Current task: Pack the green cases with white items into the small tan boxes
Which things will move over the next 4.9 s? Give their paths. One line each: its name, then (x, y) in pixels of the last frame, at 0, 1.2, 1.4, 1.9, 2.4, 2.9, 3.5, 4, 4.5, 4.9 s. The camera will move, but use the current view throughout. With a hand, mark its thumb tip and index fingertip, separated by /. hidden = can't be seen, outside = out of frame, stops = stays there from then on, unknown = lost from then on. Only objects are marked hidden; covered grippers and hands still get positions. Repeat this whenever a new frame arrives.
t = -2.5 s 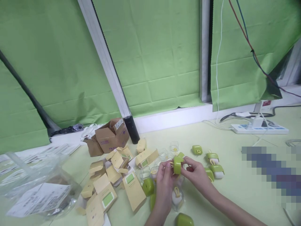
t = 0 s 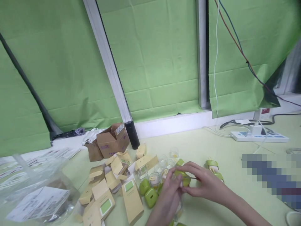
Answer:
green case shell: (182, 178) (191, 162) (191, 162) (185, 170) (180, 168) (178, 173) (184, 166) (198, 171) (189, 196) (189, 196)
green case shell: (207, 183) (207, 183) (207, 183) (207, 183) (207, 183) (207, 183) (207, 183) (207, 183) (195, 174) (183, 170)
small white rounded item: hidden (165, 170) (167, 159) (168, 161) (170, 164) stops
left hand: (182, 177)/(180, 168) (167, 167)/(168, 163) (170, 161)/(167, 160) (179, 169)/(179, 164) (177, 172)/(175, 164) (184, 176)/(185, 171) (177, 169)/(176, 171) (174, 165)/(173, 158) (183, 171)/(184, 168) (181, 173)/(179, 165)
right hand: (186, 188)/(176, 171) (194, 168)/(189, 158) (193, 165)/(189, 157) (185, 174)/(181, 165) (186, 170)/(185, 171) (186, 170)/(185, 173) (185, 172)/(183, 160) (194, 173)/(195, 165) (198, 179)/(192, 172) (188, 175)/(184, 165)

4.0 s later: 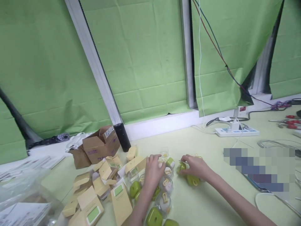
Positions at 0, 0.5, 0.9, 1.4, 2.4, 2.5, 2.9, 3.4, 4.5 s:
green case shell: (182, 169) (183, 197) stops
green case shell: (193, 180) (181, 171) (170, 169) (165, 167) (162, 172) (161, 173) (160, 173) (163, 157) (160, 172)
small white rounded item: hidden hidden (167, 173) (166, 175) (170, 181) (169, 181) (166, 181) (154, 165) (149, 170)
thin metal pry tool: hidden hidden hidden (174, 171) hidden hidden hidden (172, 148) hidden
left hand: (163, 165)/(163, 158) (170, 170)/(172, 167) (169, 172)/(167, 164) (162, 168)/(168, 168) (169, 176)/(171, 174) (171, 178)/(170, 171) (172, 177)/(159, 163) (159, 170)/(157, 161) (163, 171)/(167, 170)
right hand: (182, 170)/(183, 163) (184, 176)/(180, 170) (175, 173)/(172, 164) (177, 174)/(177, 178) (182, 181)/(169, 169) (182, 181)/(169, 170) (175, 175)/(174, 166) (163, 155)/(165, 158) (169, 169)/(167, 173)

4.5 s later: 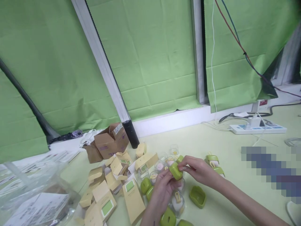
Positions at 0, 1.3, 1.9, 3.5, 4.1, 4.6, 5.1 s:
green case shell: (176, 171) (201, 176) stops
green case shell: (212, 159) (212, 161) (180, 167) (180, 170) (160, 156) (166, 155) (162, 166)
small white rounded item: (214, 164) hidden (181, 174) (180, 180) (157, 162) (144, 171) (144, 173)
left hand: (175, 169)/(179, 168) (162, 159)/(160, 155) (174, 163)/(183, 165) (187, 181)/(175, 162) (161, 163)/(158, 154) (151, 170)/(149, 162) (157, 161)/(164, 157)
right hand: (182, 167)/(180, 170) (214, 172)/(216, 168) (188, 163)/(188, 163) (190, 175)/(186, 169) (160, 157)/(162, 162) (165, 156)/(167, 155) (165, 164)/(163, 152)

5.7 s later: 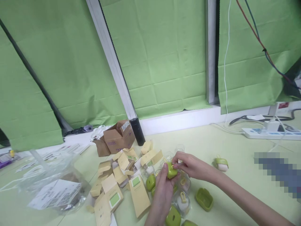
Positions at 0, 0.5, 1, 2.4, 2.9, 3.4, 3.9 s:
green case shell: (171, 171) (168, 171) (168, 168) hidden (198, 166) stops
green case shell: (221, 162) (221, 162) (221, 162) (198, 165) (193, 175) (179, 165) (185, 169)
small white rounded item: (223, 167) (223, 167) (223, 167) (195, 170) (190, 182) (180, 173) (186, 177)
thin metal pry tool: hidden hidden hidden hidden (202, 179) (198, 177) (195, 174)
left hand: (166, 164)/(174, 164) (165, 165)/(171, 163) (169, 169)/(169, 161) (189, 164)/(204, 173) (200, 181)/(188, 172) (177, 164)/(179, 168) (182, 168)/(188, 174)
right hand: (176, 166)/(174, 168) (171, 174)/(166, 170) (171, 164)/(169, 162) (201, 170)/(203, 159) (204, 189)/(187, 169) (202, 172)/(199, 171) (203, 180)/(191, 173)

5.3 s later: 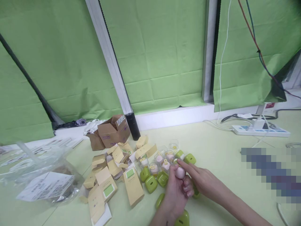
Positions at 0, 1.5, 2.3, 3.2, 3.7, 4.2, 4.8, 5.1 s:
green case shell: (177, 164) (189, 154) (180, 170) (182, 168) (206, 155) (199, 156) stops
green case shell: (179, 154) (179, 154) (179, 154) (179, 154) (179, 154) (175, 155) (171, 155) (175, 163)
small white rounded item: (180, 173) (164, 150) stops
small white rounded item: (182, 157) (182, 157) (182, 157) (182, 157) (182, 157) (179, 159) (174, 161) (178, 171)
thin metal pry tool: hidden hidden hidden hidden hidden (178, 145) (180, 157) (183, 167)
left hand: (176, 161)/(184, 177) (182, 156)/(185, 155) (179, 167)/(182, 165) (184, 168)/(187, 165) (164, 143)/(162, 141) (170, 153)/(166, 146) (169, 155)/(176, 161) (175, 161)/(180, 167)
right hand: (198, 179)/(179, 162) (184, 156)/(185, 153) (187, 169)/(179, 166) (185, 176)/(179, 164) (205, 156)/(203, 150) (178, 150)/(178, 147) (185, 160)/(184, 165) (188, 172)/(182, 172)

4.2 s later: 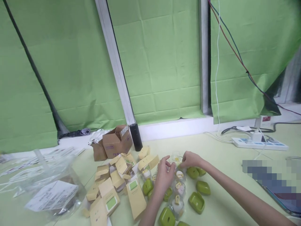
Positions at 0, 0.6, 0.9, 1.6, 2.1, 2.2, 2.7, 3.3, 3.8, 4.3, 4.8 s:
green case shell: (179, 165) (174, 166) (178, 174) (181, 176) (202, 161) (201, 162) (198, 163) (185, 175) (187, 179) stops
small white rounded item: (182, 170) (177, 172) (182, 182) (184, 186) (176, 150) (177, 151) (179, 156) (183, 163) stops
thin metal pry tool: (181, 157) (183, 168) (186, 178) hidden hidden hidden hidden hidden hidden hidden hidden
left hand: (173, 164)/(169, 157) (172, 166)/(179, 172) (179, 172)/(183, 178) (193, 187)/(179, 167) (180, 151)/(177, 147) (179, 148)/(177, 145) (186, 160)/(188, 157) (186, 175)/(189, 174) (194, 184)/(192, 178) (189, 179)/(187, 175) (190, 178)/(188, 170)
right hand: (180, 161)/(181, 159) (188, 171)/(187, 176) (191, 183)/(185, 183) (196, 176)/(187, 170) (200, 160)/(198, 157) (198, 162)/(197, 158) (197, 163)/(198, 159) (193, 183)/(188, 172) (194, 181)/(193, 187) (195, 182)/(189, 179) (191, 187)/(186, 171)

